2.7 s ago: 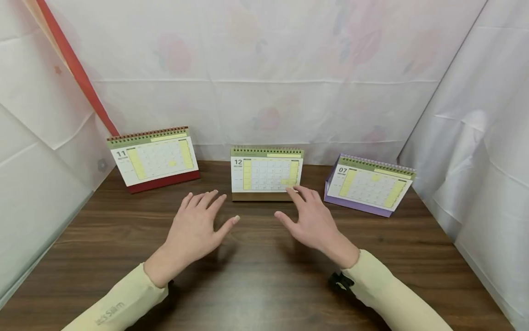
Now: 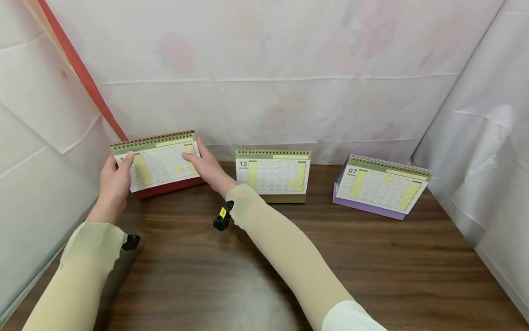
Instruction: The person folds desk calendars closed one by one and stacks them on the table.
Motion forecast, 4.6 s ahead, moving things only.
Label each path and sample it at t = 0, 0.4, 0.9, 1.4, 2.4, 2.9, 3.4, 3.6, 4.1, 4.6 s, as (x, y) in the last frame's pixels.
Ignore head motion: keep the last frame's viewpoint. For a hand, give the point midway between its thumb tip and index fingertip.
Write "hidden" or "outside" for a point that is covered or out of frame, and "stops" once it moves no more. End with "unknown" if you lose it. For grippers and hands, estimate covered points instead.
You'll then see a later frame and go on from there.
red desk calendar: (160, 165) (158, 173) (159, 185) stops
left hand: (118, 147) (115, 156) (115, 169) (98, 172) (97, 157) (92, 157) (96, 158) (94, 160) (89, 167) unknown
right hand: (182, 143) (180, 150) (183, 163) (185, 152) (183, 149) (183, 148) (183, 146) (183, 147) (183, 149) (184, 155)

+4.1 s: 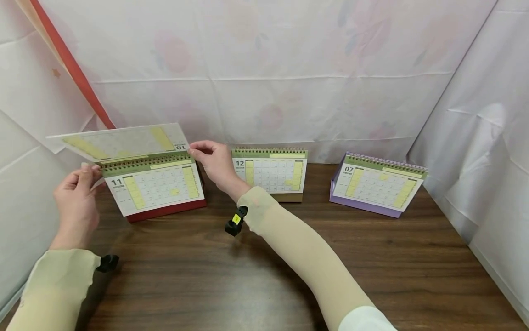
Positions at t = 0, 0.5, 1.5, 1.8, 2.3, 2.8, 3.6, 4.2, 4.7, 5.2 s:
red desk calendar: (155, 186) (152, 185) (157, 186) (156, 186) (149, 187) (164, 199) (253, 215) (272, 222) stops
right hand: (179, 149) (181, 155) (186, 164) (186, 166) (183, 167) (205, 177) (291, 201) (311, 215) (313, 221) (310, 231)

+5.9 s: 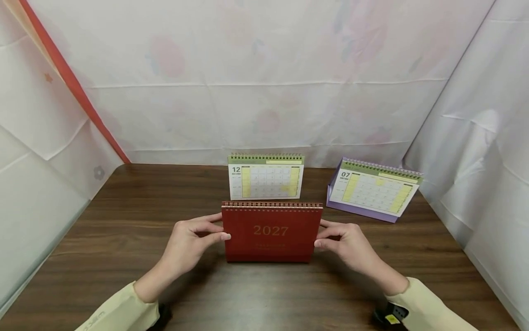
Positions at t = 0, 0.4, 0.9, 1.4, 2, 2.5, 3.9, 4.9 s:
red desk calendar: (270, 233) (270, 231) (269, 241) (272, 257) (269, 262) stops
left hand: (221, 235) (220, 227) (221, 228) (224, 238) (224, 243) (224, 250) (236, 267) (227, 236)
right hand: (308, 244) (310, 239) (308, 233) (305, 242) (301, 248) (299, 256) (288, 276) (295, 265)

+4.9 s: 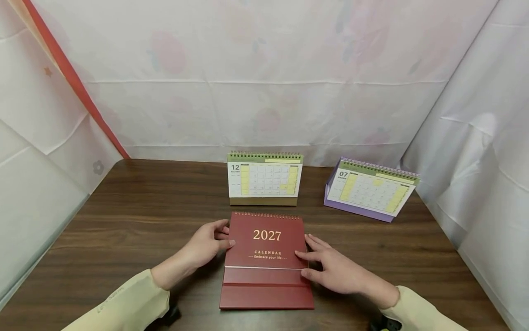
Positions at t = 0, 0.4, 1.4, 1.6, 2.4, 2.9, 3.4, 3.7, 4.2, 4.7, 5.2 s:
red desk calendar: (267, 259) (267, 259) (221, 259) (203, 259) (163, 259) (154, 258) (143, 255) stops
left hand: (225, 233) (225, 232) (183, 227) (165, 225) (129, 223) (122, 218) (126, 209) (164, 197) (212, 161) (224, 161) (225, 165)
right hand: (291, 262) (297, 241) (258, 241) (238, 239) (194, 236) (182, 237) (186, 234) (204, 227) (275, 168) (298, 156) (295, 159)

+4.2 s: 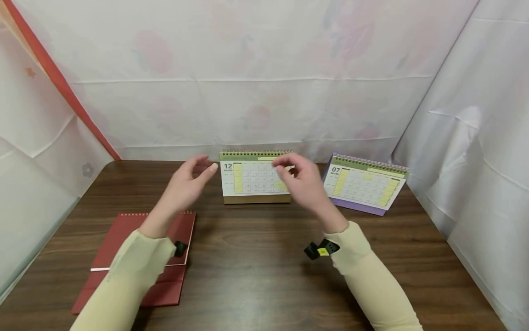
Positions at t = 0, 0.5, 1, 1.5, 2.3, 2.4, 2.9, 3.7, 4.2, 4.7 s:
left hand: (204, 160) (216, 160) (217, 164) (218, 161) (214, 153) (214, 153) (214, 152) (214, 156) (214, 158) unknown
right hand: (267, 166) (291, 153) (288, 156) (292, 154) (293, 152) (293, 152) (293, 150) (294, 153) (296, 155) unknown

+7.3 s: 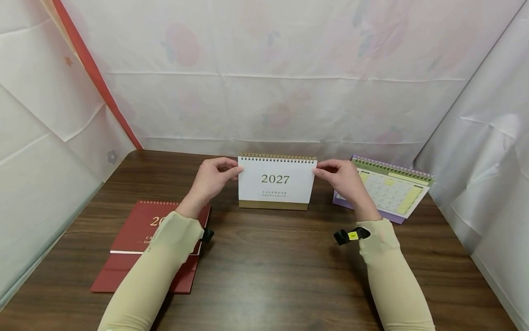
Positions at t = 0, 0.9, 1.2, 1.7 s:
left hand: (234, 168) (233, 180) (233, 182) unknown
right hand: (308, 169) (303, 182) (303, 186) unknown

